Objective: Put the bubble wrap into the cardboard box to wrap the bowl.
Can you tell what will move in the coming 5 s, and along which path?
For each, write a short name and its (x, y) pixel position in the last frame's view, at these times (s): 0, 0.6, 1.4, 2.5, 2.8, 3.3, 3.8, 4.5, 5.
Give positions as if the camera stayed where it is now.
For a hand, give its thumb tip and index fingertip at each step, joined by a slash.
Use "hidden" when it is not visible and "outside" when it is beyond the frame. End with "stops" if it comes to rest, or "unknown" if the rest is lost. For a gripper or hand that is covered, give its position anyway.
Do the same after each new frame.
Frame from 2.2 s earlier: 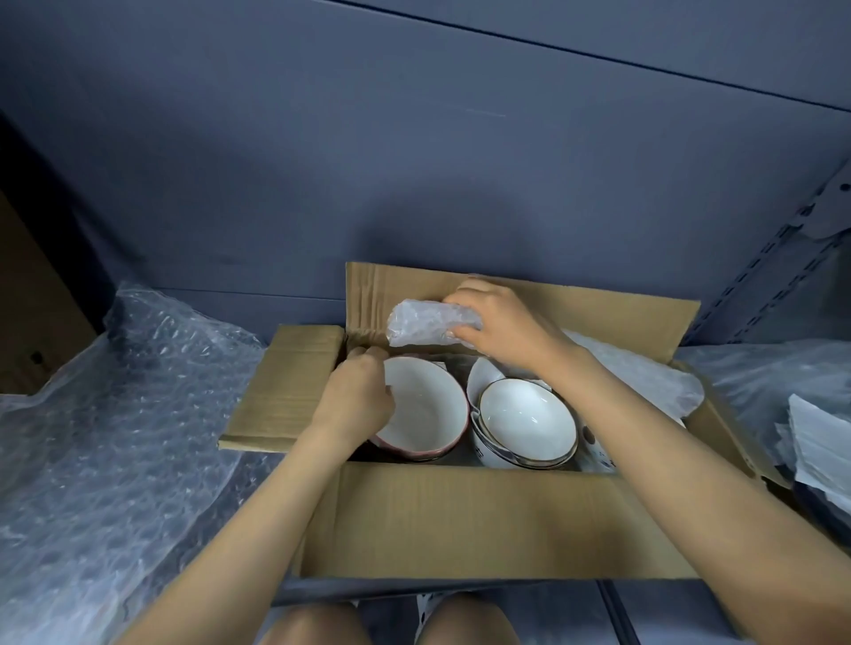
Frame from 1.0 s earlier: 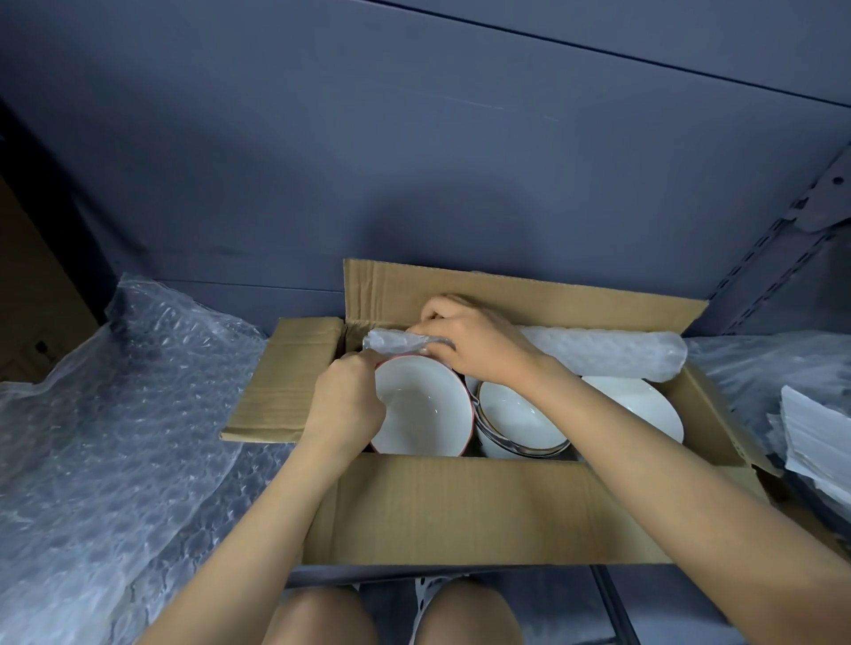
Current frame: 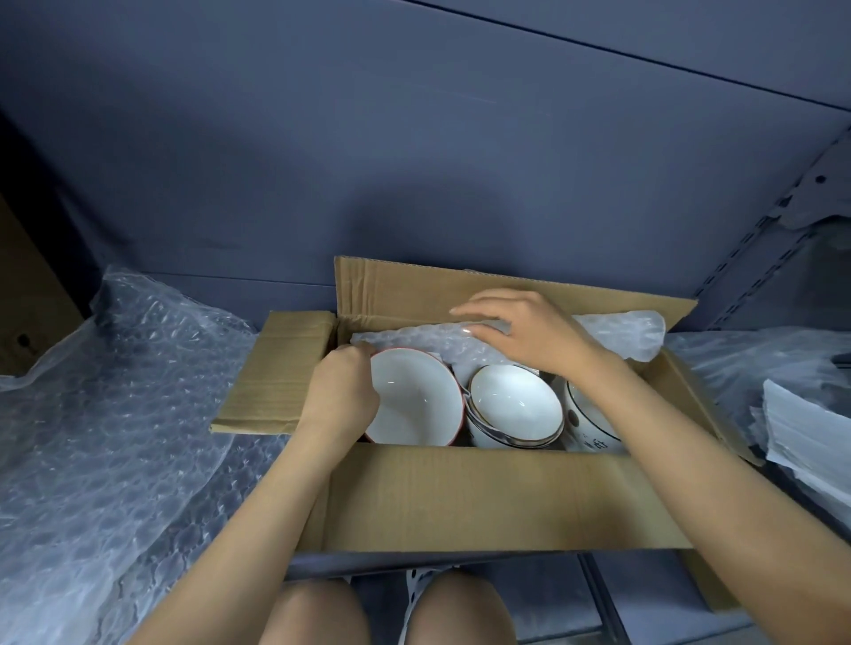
rolled bubble wrap strip: (492, 342) (503, 340) (496, 341) (510, 355) (499, 351) (485, 350) (487, 347) (491, 349) (495, 351)
dark-rimmed patterned bowl: (592, 423) (592, 423) (592, 423) (592, 423) (611, 415) (617, 410) (625, 417) (631, 422) (631, 422)
left hand: (353, 372)/(366, 351) (475, 361)/(458, 362) (472, 408)/(468, 375) (515, 374)/(512, 359) (586, 390)/(553, 392) (574, 398)/(556, 400) (578, 411)/(559, 388) (567, 384)/(556, 367) (401, 371)/(403, 342)
right hand: (468, 324)/(454, 309) (513, 352)/(508, 313) (520, 344)/(509, 317) (591, 372)/(584, 340) (593, 373)/(585, 339) (599, 356)/(589, 335) (603, 345)/(595, 330) (607, 353)/(598, 333) (582, 368)/(577, 348)

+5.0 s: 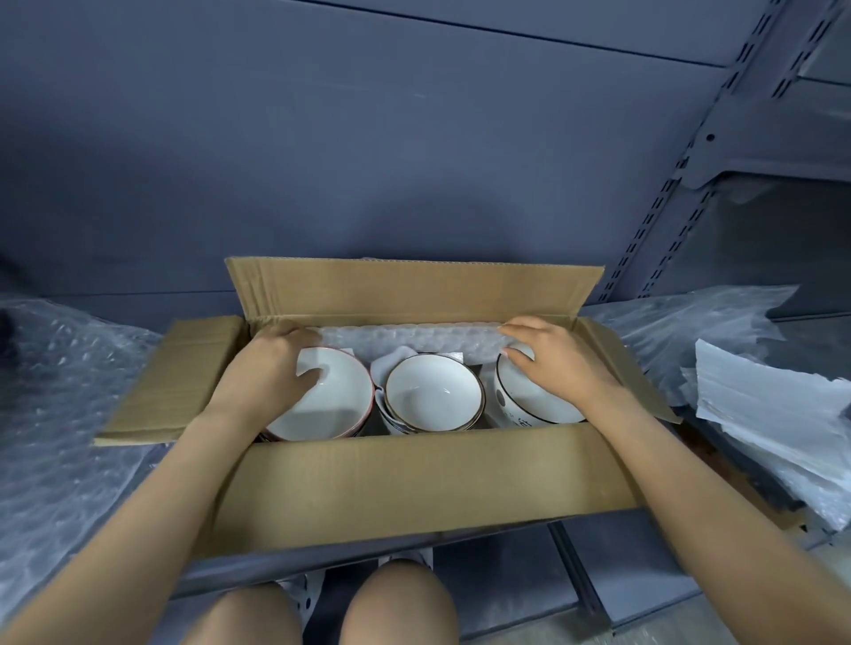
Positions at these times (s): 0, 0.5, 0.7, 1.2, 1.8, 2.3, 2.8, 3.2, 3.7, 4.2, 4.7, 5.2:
rolled bubble wrap strip: (415, 339) (414, 343) (415, 343) (415, 342) (413, 344) (405, 342) (407, 345) (416, 344) (421, 345) (406, 365) stops
left hand: (316, 369)/(319, 340) (334, 362)/(333, 346) (323, 362)/(325, 344) (318, 362)/(320, 337) (330, 366)/(331, 343) (397, 370)/(392, 331) (374, 358)/(368, 336) (339, 348)/(338, 336) (344, 349)/(339, 335) (340, 351)/(330, 329) (209, 400)/(193, 361) outside
right hand: (505, 347)/(501, 327) (501, 352)/(503, 335) (525, 345)/(511, 334) (520, 348)/(502, 330) (499, 352)/(497, 347) (432, 362)/(426, 327) (462, 343)/(455, 321) (505, 340)/(500, 340) (511, 336)/(503, 331) (520, 353)/(516, 318) (392, 390)/(398, 336) (174, 440)/(189, 373)

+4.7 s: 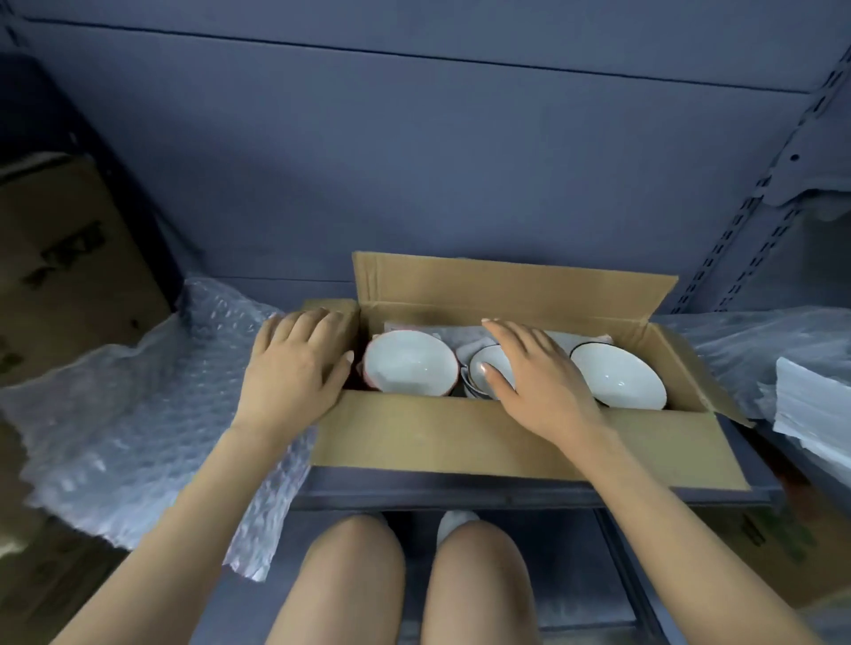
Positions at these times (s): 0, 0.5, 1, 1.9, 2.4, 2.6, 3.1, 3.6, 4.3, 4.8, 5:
bubble wrap sheet: (140, 412) (140, 412) (127, 415) (146, 267) (363, 294) (440, 320) (438, 362) (457, 439) (461, 444) stops
left hand: (345, 354)/(331, 326) (170, 457)/(154, 432) (161, 502)/(163, 467) (152, 230)/(157, 194) (409, 353)/(429, 340) (417, 372)/(439, 345) (301, 145)/(317, 152) (383, 359)/(377, 341) (384, 362)/(383, 353) (388, 377)/(391, 361) (380, 375)/(397, 366)
right hand: (483, 360)/(487, 321) (326, 377)/(332, 332) (281, 397)/(284, 355) (337, 322)/(341, 265) (517, 325)/(510, 251) (547, 322)/(529, 293) (603, 285)/(593, 268) (527, 379)/(523, 362) (549, 375)/(547, 372) (561, 381)/(545, 367) (554, 388)/(547, 376)

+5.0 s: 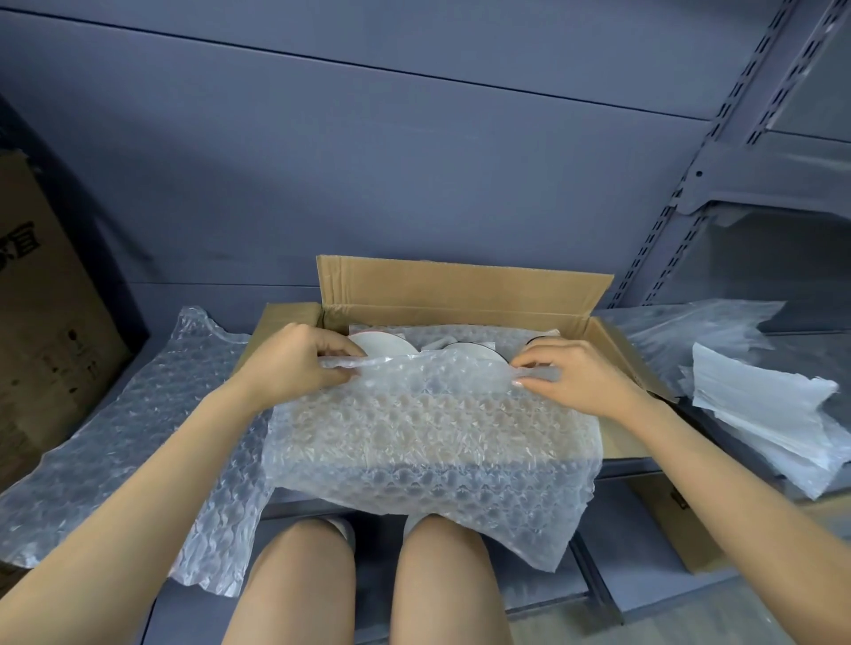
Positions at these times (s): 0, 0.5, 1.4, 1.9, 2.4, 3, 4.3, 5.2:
bubble wrap sheet: (436, 439) (439, 454) (443, 438) (442, 450) (449, 425) (446, 399) (444, 380) (452, 381)
left hand: (352, 375)/(370, 365) (366, 388)/(374, 358) (384, 344)/(361, 336) (369, 372)/(364, 370) (388, 351)/(342, 369) (358, 377)/(358, 367) (378, 365)/(359, 360) (364, 387)/(360, 357)
right hand: (515, 378)/(509, 367) (511, 395)/(501, 389) (519, 356)/(498, 353) (505, 387)/(498, 373) (519, 366)/(510, 349) (521, 387)/(520, 378) (510, 377)/(501, 347) (515, 378)/(506, 353)

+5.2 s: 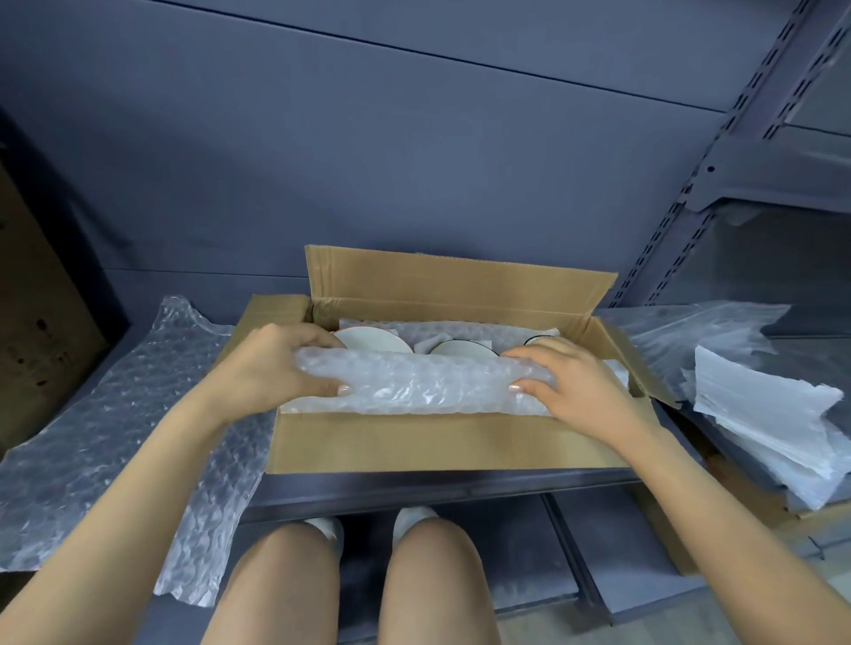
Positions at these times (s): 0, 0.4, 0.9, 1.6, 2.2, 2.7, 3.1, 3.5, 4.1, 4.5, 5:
bubble wrap sheet: (445, 383) (459, 350) (474, 356) (458, 353) (458, 350) (449, 350) (463, 348) (465, 351) (455, 360) (459, 363) (466, 372)
red-rimmed bowl stack: (372, 342) (372, 342) (372, 342) (354, 331) (365, 328) (367, 332) (368, 336) (369, 340) (372, 344) (374, 349) (376, 360)
left hand: (351, 388)/(347, 355) (395, 348)/(391, 326) (377, 376)/(389, 331) (339, 377)/(333, 382) (347, 366)/(340, 363) (335, 359)/(341, 363) (344, 363)/(344, 362) (346, 365)/(346, 364) (345, 361)/(345, 365) (344, 362)/(343, 367) (420, 321)/(418, 308)
right hand: (512, 381)/(503, 354) (457, 358)/(449, 322) (418, 352)/(410, 340) (410, 361)/(404, 344) (412, 381)/(392, 364) (398, 385)/(368, 362) (381, 377)/(406, 394) (378, 384)/(377, 373) (413, 378)/(401, 364) (403, 367)/(396, 367) (471, 377)/(456, 367)

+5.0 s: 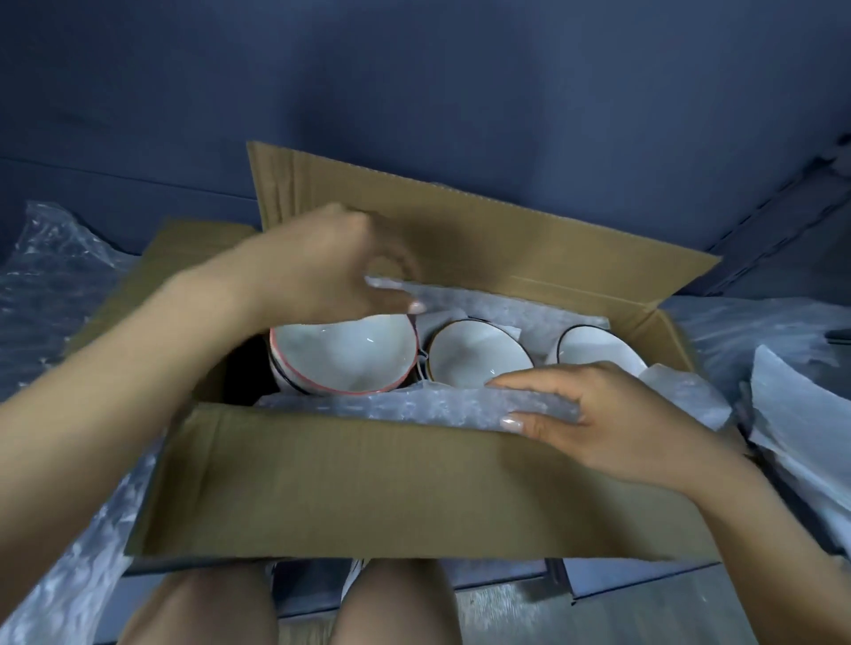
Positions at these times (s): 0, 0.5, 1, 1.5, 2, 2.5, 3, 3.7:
bubble wrap sheet: (492, 407) (513, 412) (509, 416) (496, 422) (495, 418) (487, 421) (484, 426) (521, 425)
brown-rimmed small bowl stack: (479, 356) (477, 360) (474, 364) (476, 368) (478, 369) (476, 368) (476, 369) (494, 370)
dark-rimmed patterned bowl: (601, 355) (601, 355) (601, 355) (601, 355) (601, 355) (601, 355) (601, 355) (604, 376)
left hand: (426, 307)/(424, 281) (500, 323)/(513, 199) (481, 332)/(495, 215) (479, 320)/(496, 217) (479, 321)/(491, 219) (476, 321)/(489, 221) (493, 328)/(487, 227) (586, 328)/(613, 237)
right hand: (501, 421)/(476, 394) (507, 429)/(487, 376) (512, 434)/(486, 393) (510, 413)/(509, 424) (521, 419)/(493, 409) (567, 430)/(540, 405) (601, 436)/(575, 414) (643, 434)/(612, 412)

